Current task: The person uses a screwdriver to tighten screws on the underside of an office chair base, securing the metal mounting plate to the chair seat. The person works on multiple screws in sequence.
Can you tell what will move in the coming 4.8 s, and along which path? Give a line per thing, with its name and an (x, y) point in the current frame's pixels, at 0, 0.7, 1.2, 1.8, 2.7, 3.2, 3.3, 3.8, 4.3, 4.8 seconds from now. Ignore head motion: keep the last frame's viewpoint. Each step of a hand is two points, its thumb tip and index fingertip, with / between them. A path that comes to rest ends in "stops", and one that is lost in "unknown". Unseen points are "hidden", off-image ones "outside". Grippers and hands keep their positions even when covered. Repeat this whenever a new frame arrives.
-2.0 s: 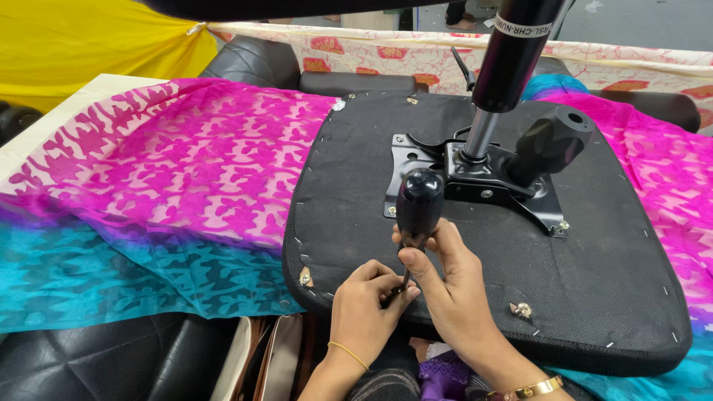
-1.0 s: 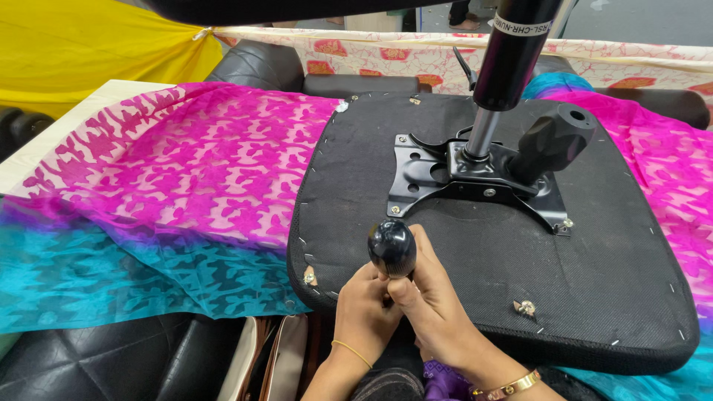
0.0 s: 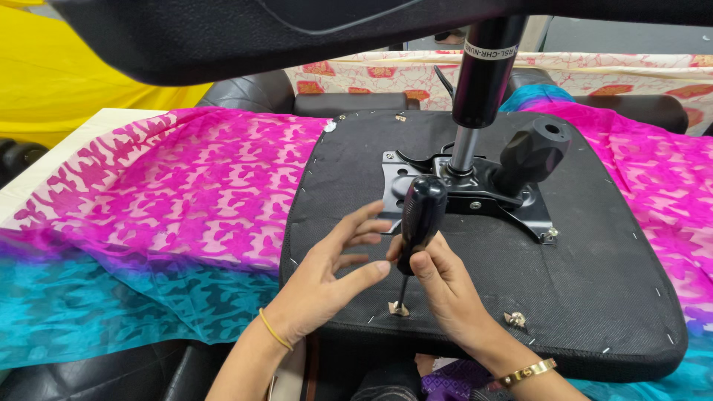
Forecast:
black-handled screwdriver: (417, 232) (397, 233) (406, 233) (411, 239) (412, 243) (419, 236) (418, 236) (423, 239) (418, 239) (429, 240)
left hand: (381, 269)/(377, 210) (434, 238)/(385, 227) (450, 238)/(388, 229) (423, 267)/(411, 220) (436, 259)/(387, 248) (423, 259)/(399, 215) (424, 263)/(396, 223) (446, 271)/(402, 232) (434, 257)/(401, 230) (446, 271)/(406, 218)
right hand: (416, 253)/(392, 259) (414, 266)/(388, 266) (401, 289)/(408, 245) (410, 281)/(400, 257) (410, 283)/(414, 262) (420, 274)/(402, 267) (425, 273)/(400, 263) (414, 275)/(420, 248) (412, 282)/(405, 255) (415, 274)/(412, 243)

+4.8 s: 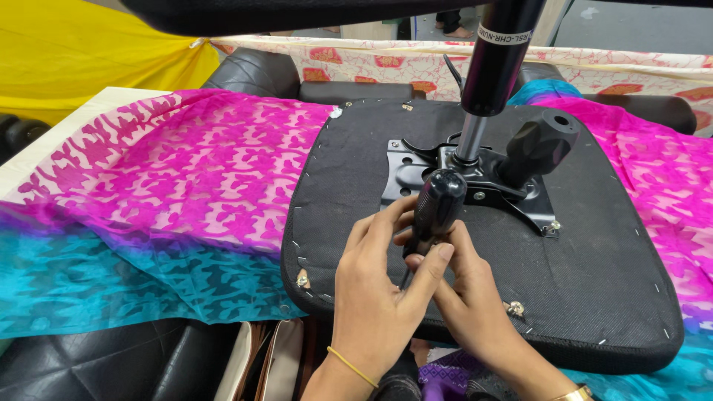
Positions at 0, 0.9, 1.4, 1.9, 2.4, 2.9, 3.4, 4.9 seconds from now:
black-handled screwdriver: (432, 223) (431, 221) (403, 221) (416, 226) (402, 224) (401, 229) (399, 225) (422, 227)
left hand: (448, 251)/(410, 198) (451, 255)/(401, 191) (440, 232)/(384, 198) (450, 232)/(417, 163) (435, 224)/(397, 178) (442, 228)/(396, 176) (439, 228)/(384, 196) (441, 250)/(412, 211)
right hand: (416, 257)/(415, 226) (413, 263)/(417, 233) (401, 269)/(389, 246) (406, 269)/(407, 256) (399, 268)/(387, 235) (396, 271)/(406, 258) (396, 277)/(390, 250) (415, 267)/(408, 234)

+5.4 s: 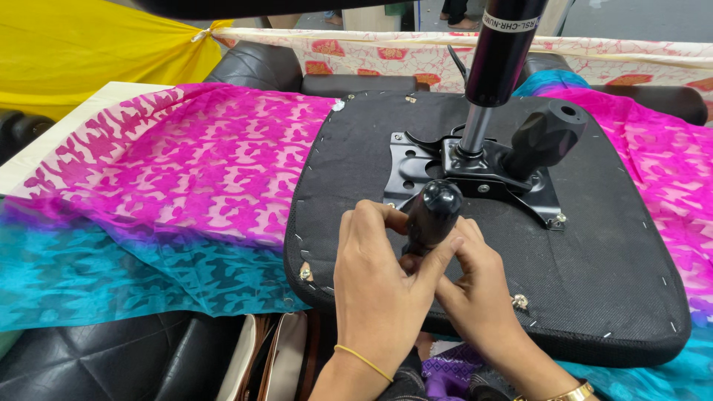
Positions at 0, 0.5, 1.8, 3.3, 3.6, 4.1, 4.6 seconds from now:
black-handled screwdriver: (428, 226) (428, 223) (485, 187) (430, 256) (428, 255) (432, 256) (421, 250)
left hand: (460, 240)/(399, 225) (401, 281)/(400, 240) (404, 290)/(411, 277) (402, 285)/(406, 277) (401, 279)/(406, 275) (404, 278)/(406, 275) (398, 271)/(405, 265)
right hand: (412, 264)/(416, 243) (408, 259)/(413, 233) (482, 224)/(488, 210) (443, 278)/(447, 251) (443, 278)/(447, 253) (448, 278)/(450, 254) (437, 272)/(438, 247)

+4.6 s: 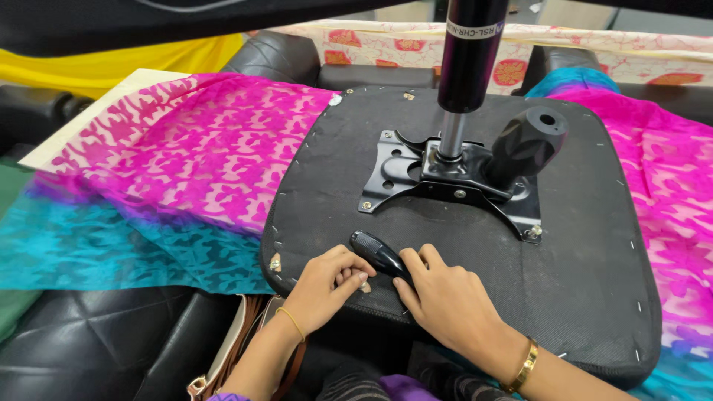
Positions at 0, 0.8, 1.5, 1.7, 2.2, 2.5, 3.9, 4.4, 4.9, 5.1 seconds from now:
black-handled screwdriver: (385, 260) (411, 240) (403, 244) (389, 214) (393, 208) (378, 214) (399, 217) (388, 228) (362, 218) (359, 234)
left hand: (362, 277)/(370, 272) (386, 293)/(384, 284) (377, 299)/(377, 285) (377, 302)/(376, 287) (385, 294)/(371, 283) (385, 297)/(366, 290) (376, 299)/(373, 285) (377, 298)/(374, 286) (375, 293)/(375, 291) (378, 293)/(368, 287)
right hand: (397, 283)/(404, 258) (418, 260)/(433, 234) (411, 264)/(421, 247) (395, 237)/(388, 237) (374, 238)/(370, 220) (362, 244)/(360, 220) (387, 243)/(382, 224) (363, 257)/(367, 235) (352, 247)/(349, 227) (330, 265)/(341, 241)

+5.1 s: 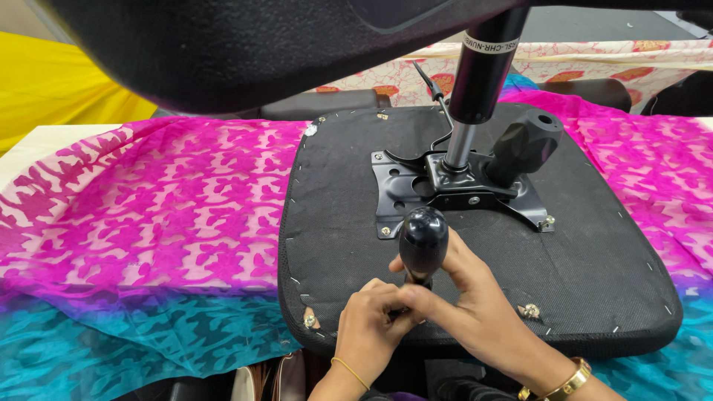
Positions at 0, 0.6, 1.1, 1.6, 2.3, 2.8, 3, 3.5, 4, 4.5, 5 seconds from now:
black-handled screwdriver: (421, 254) (440, 243) (415, 233) (429, 246) (443, 240) (424, 243) (427, 249) (435, 243) (432, 245) (430, 250) (426, 249)
right hand: (403, 295)/(398, 266) (428, 283)/(413, 252) (409, 248)/(448, 168) (433, 265)/(441, 203) (431, 240)/(462, 198) (450, 234)/(425, 201) (427, 264)/(424, 211) (452, 223)/(438, 194) (475, 207)/(426, 209) (435, 238)/(423, 219) (436, 238)/(422, 223)

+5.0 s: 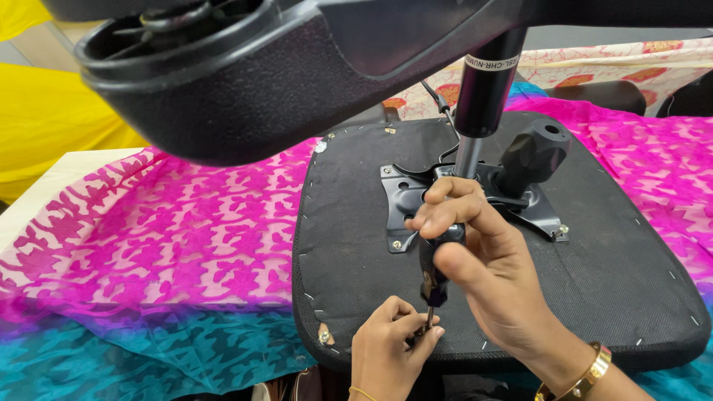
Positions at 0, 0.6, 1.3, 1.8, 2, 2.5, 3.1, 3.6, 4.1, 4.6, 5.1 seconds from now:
right hand: (445, 254)/(431, 239) (458, 241)/(431, 227) (468, 213)/(440, 237) (430, 247)/(421, 235) (464, 221)/(426, 238) (448, 234)/(424, 236) (449, 248)/(442, 239) (481, 217)/(436, 223) (471, 217)/(441, 227) (444, 248)/(431, 233) (475, 203)/(456, 232)

